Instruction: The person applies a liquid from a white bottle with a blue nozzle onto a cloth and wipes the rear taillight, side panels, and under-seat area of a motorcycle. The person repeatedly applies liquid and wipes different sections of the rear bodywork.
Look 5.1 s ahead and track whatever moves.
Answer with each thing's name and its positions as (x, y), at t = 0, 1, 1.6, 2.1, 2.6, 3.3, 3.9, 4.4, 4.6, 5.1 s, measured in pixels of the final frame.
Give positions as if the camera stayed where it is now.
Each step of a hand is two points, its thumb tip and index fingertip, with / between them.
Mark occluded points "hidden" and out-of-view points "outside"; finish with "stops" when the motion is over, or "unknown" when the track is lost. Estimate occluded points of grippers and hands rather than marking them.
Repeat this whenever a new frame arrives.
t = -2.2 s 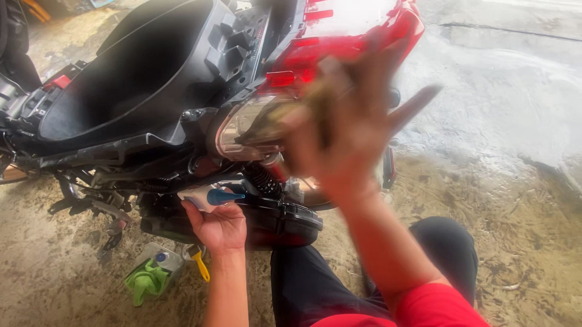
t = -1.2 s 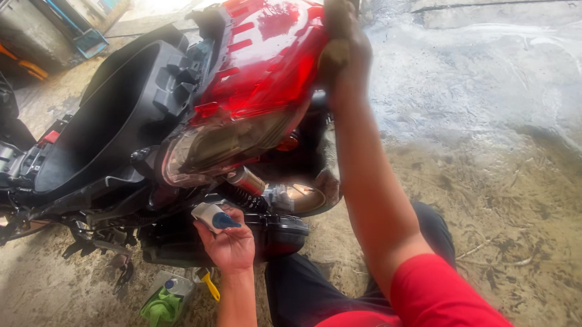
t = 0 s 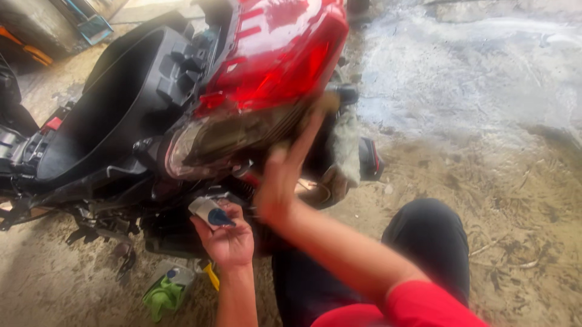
white bottle with blue nozzle: (209, 213) (209, 201) (212, 209) (159, 234) (160, 231) (160, 244) (168, 231) (171, 217) stops
olive-brown wiping cloth: (296, 136) (301, 51) (292, 113) (220, 201) (280, 208) (250, 227) (195, 194) (168, 199) (107, 168) (112, 139)
left hand: (191, 219)/(207, 203) (191, 203)/(208, 191) (191, 211)/(206, 197) (139, 246)/(151, 228) (137, 248)/(147, 226) (136, 262)/(148, 241) (145, 246)/(158, 228) (147, 227)/(161, 211) stops
right hand: (285, 157)/(321, 116) (291, 38)/(276, 13) (301, 142)/(291, 135) (219, 243)/(207, 208) (278, 209)/(276, 197) (269, 246)/(269, 233) (202, 203)/(187, 195) (175, 208)/(157, 209) (112, 180)/(110, 159) (117, 167)/(109, 156)

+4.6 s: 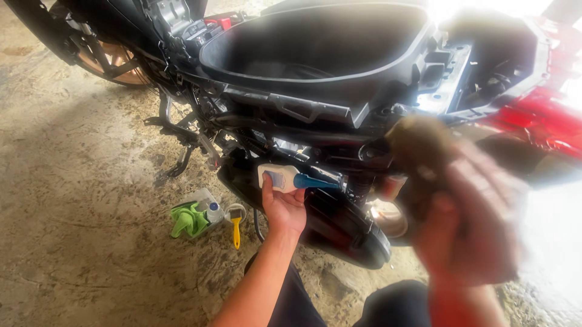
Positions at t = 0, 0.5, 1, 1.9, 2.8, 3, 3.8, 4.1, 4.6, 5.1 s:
white bottle with blue nozzle: (286, 179) (280, 176) (270, 191) (216, 97) (303, 30) (310, 14) outside (300, 69) (307, 77) (304, 72)
olive-brown wiping cloth: (423, 163) (363, 107) outside (364, 61) (376, 84) (374, 70) (388, 82) (406, 75) (388, 114) (338, 73)
left hand: (263, 175)/(280, 167) (260, 173)/(271, 165) (250, 185)/(269, 179) (181, 92)/(212, 91) (277, 4)/(289, 30) outside/(295, 13) outside (279, 52)/(293, 67) (288, 61)/(302, 75) (282, 57)/(296, 69)
right hand: (424, 181)/(433, 157) (354, 139)/(356, 125) outside (316, 76)/(356, 59) (419, 54)/(384, 65) (436, 46)/(387, 50) (433, 60)/(400, 62) (422, 71)/(411, 78) (377, 114)/(378, 113) (337, 75)/(341, 72)

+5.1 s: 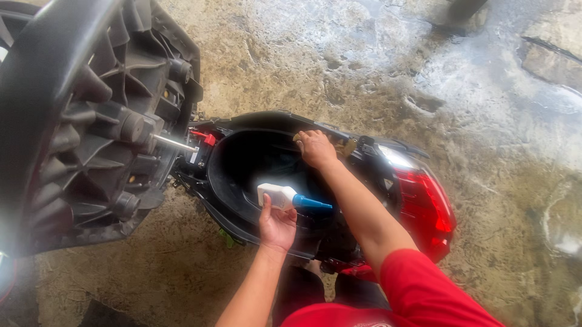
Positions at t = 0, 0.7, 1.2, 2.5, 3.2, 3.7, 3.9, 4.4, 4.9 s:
white bottle with blue nozzle: (284, 197) (282, 197) (287, 197) (297, 201) (288, 188) (290, 190) (291, 195) stops
olive-brown wiping cloth: (303, 140) (325, 153) (349, 162) (345, 158) (351, 210) (337, 221) (339, 213) (353, 190) (337, 190)
left hand: (265, 195)/(276, 190) (264, 195)/(276, 188) (268, 193)/(281, 187) (278, 195)/(291, 190) (268, 185)/(283, 179) (272, 186)/(286, 181) (273, 190)/(288, 185) stops
right hand: (303, 145)/(305, 135) (322, 161)/(324, 149) (347, 170)/(347, 159) (349, 150)/(346, 143) (363, 204)/(360, 193) (336, 230)/(342, 214) (336, 210)/(336, 200) (341, 202)/(336, 188) (331, 206)/(328, 193)

